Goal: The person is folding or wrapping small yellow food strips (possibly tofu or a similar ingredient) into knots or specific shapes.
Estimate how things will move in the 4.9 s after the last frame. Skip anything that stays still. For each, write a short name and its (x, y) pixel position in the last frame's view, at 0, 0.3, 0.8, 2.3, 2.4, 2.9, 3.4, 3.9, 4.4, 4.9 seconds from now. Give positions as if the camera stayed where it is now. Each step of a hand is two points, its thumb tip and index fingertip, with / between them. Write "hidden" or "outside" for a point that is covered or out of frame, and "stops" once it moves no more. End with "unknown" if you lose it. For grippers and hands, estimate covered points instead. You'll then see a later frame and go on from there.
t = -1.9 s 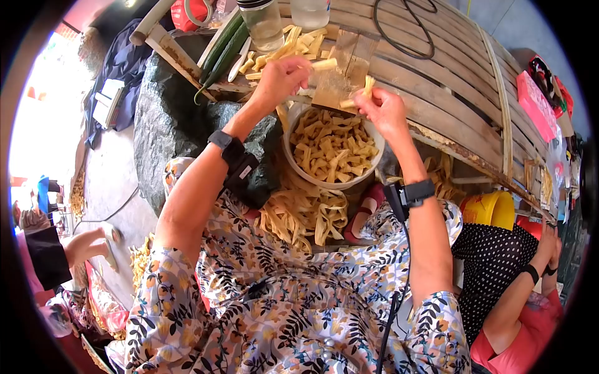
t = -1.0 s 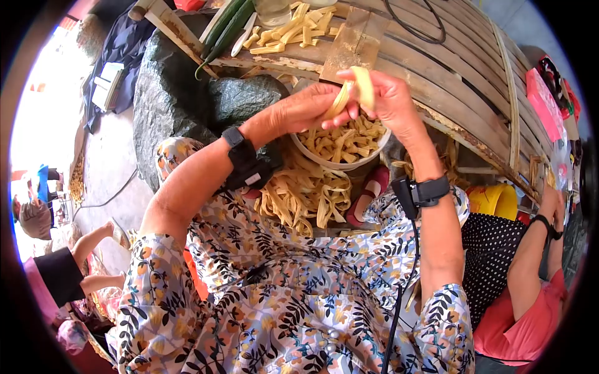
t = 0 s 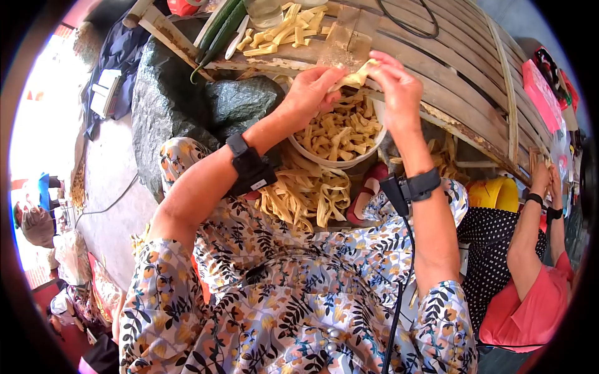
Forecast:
long yellow tofu strip: (348, 79) (352, 80) (344, 79) (302, 47) (311, 60) (347, 105) (351, 98) (346, 85) stops
yellow tofu knot: hidden hidden hidden (373, 56) (362, 74) hidden hidden hidden hidden hidden
left hand: (341, 69)/(347, 78) (340, 83)/(341, 98) (328, 77)/(330, 91) (319, 43)/(319, 46) (323, 59)/(323, 58) (338, 111)/(337, 103) (355, 97)/(361, 118) (338, 73)/(344, 80) (339, 76)/(339, 90) (338, 89)/(343, 103)
right hand: (371, 68)/(369, 68) (381, 67)/(377, 64) (366, 71)/(365, 75) (370, 53)/(370, 63) (363, 65)/(367, 67) (367, 94)/(366, 97) (353, 89)/(344, 76) (350, 88)/(353, 87) (348, 88)/(349, 84) (362, 77)/(358, 77)

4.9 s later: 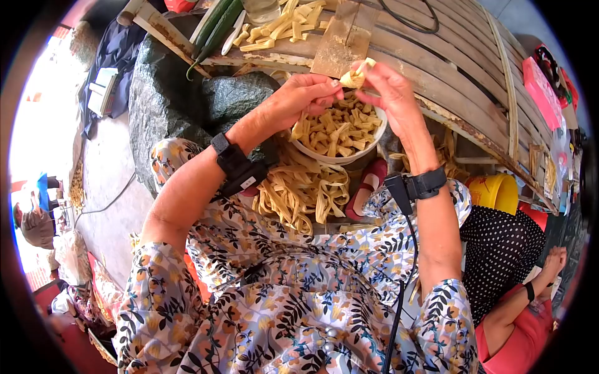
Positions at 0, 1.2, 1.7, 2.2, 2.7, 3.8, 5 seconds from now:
long yellow tofu strip: (346, 80) (341, 86) (340, 70) (334, 17) (309, 42) (347, 94) (348, 81)
left hand: (336, 83)/(341, 97) (326, 88)/(321, 103) (328, 74)/(328, 89) (324, 18)/(325, 27) (318, 38)/(323, 49) (336, 77)/(341, 90) (346, 81)/(341, 83)
right hand: (361, 71)/(357, 71) (369, 70)/(371, 87) (362, 63)/(355, 63) (379, 21)/(376, 23) (367, 42)/(364, 44) (353, 109)/(321, 118) (344, 90)/(344, 93)

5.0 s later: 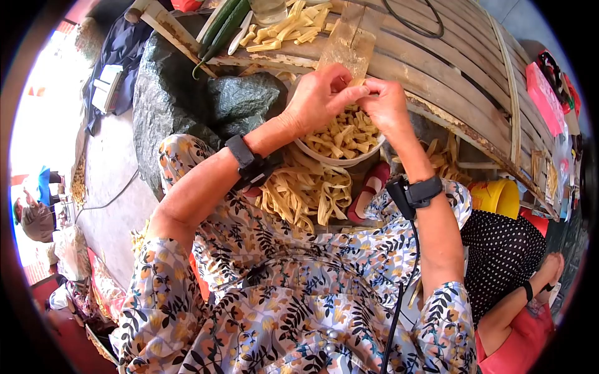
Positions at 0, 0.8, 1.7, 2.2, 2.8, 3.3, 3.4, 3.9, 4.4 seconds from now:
long yellow tofu strip: (354, 84) (356, 84) (347, 41) (346, 21) (330, 67) (353, 99) (353, 94) (355, 104) (359, 116)
left hand: (353, 84)/(347, 85) (343, 86)/(342, 103) (332, 41)/(333, 53) (339, 22)/(337, 29) (337, 68)/(338, 75) (349, 102)/(348, 104) (346, 97)/(346, 104) (348, 123)/(357, 116) (344, 103)/(352, 98)
right hand: (350, 93)/(350, 96) (380, 70)/(370, 71) (380, 36)/(377, 39) (376, 25)/(372, 30) (373, 76)/(372, 76) (363, 94)/(359, 92) (371, 91)/(367, 87) (356, 98)/(356, 104) (365, 115)/(364, 117)

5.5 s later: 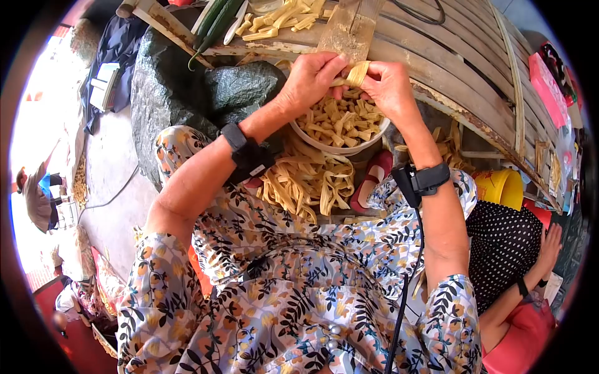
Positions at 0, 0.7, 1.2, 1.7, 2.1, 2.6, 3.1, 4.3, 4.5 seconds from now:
long yellow tofu strip: (353, 77) (358, 73) (349, 73) (353, 6) (351, 2) (338, 45) (348, 65) (372, 63) (365, 79)
left hand: (347, 61)/(350, 71) (343, 75)/(340, 90) (338, 70)/(334, 84) (343, 9)/(339, 15) (342, 4)/(339, 9) (342, 52)/(341, 52) (334, 71)/(336, 75) (351, 71)/(352, 88) (356, 87)/(370, 115)
right hand: (349, 73)/(348, 74) (386, 57)/(382, 55) (364, 65)/(359, 63) (388, 7)/(383, 10) (381, 4)/(377, 8) (364, 53)/(368, 47) (377, 53)/(373, 50) (400, 66)/(364, 57) (350, 86)/(344, 61)

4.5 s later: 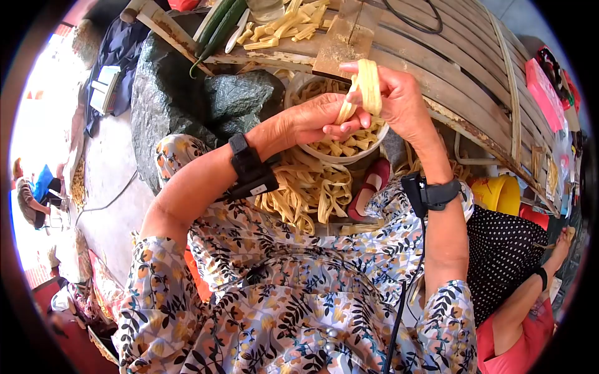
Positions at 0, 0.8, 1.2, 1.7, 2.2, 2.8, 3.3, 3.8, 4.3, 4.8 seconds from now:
long yellow tofu strip: (363, 90) (351, 77) (360, 75) (352, 82) (347, 52) (342, 9) (322, 37) (356, 104) (372, 70) (360, 75)
left hand: (355, 98)/(368, 126) (356, 84)/(337, 91) (350, 79)/(352, 93) (339, 85)/(338, 100) (330, 56)/(330, 66) (327, 12)/(326, 18) (319, 40)/(321, 41) (348, 108)/(349, 99) (353, 79)/(356, 85) (348, 72)/(354, 77)
right hand: (349, 97)/(344, 72) (350, 85)/(351, 88) (391, 61)/(384, 61) (352, 82)/(346, 76) (387, 45)/(383, 46) (380, 15)/(378, 15) (359, 60)/(361, 68) (358, 92)/(359, 99) (374, 89)/(348, 79) (356, 77)/(361, 61)

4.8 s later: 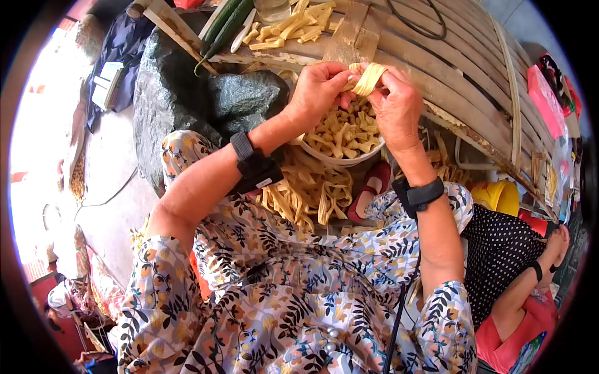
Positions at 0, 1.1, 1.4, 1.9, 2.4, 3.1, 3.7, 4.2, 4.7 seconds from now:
long yellow tofu strip: (365, 79) (365, 83) (362, 77) (370, 98) (353, 76) (351, 73) (351, 73) (349, 52) (359, 20)
left hand: (354, 76)/(359, 81) (341, 92)/(346, 100) (336, 75)/(336, 86) (365, 94)/(365, 104) (344, 81)/(346, 89) (337, 78)/(338, 93) (333, 79)/(336, 93) (335, 56)/(335, 68) (349, 22)/(347, 28)
right hand: (361, 81)/(367, 66) (355, 89)/(347, 89) (363, 71)/(358, 73) (378, 85)/(377, 94) (363, 67)/(363, 87) (379, 57)/(376, 75) (374, 57)/(368, 66) (371, 48)/(368, 46) (385, 21)/(383, 23)

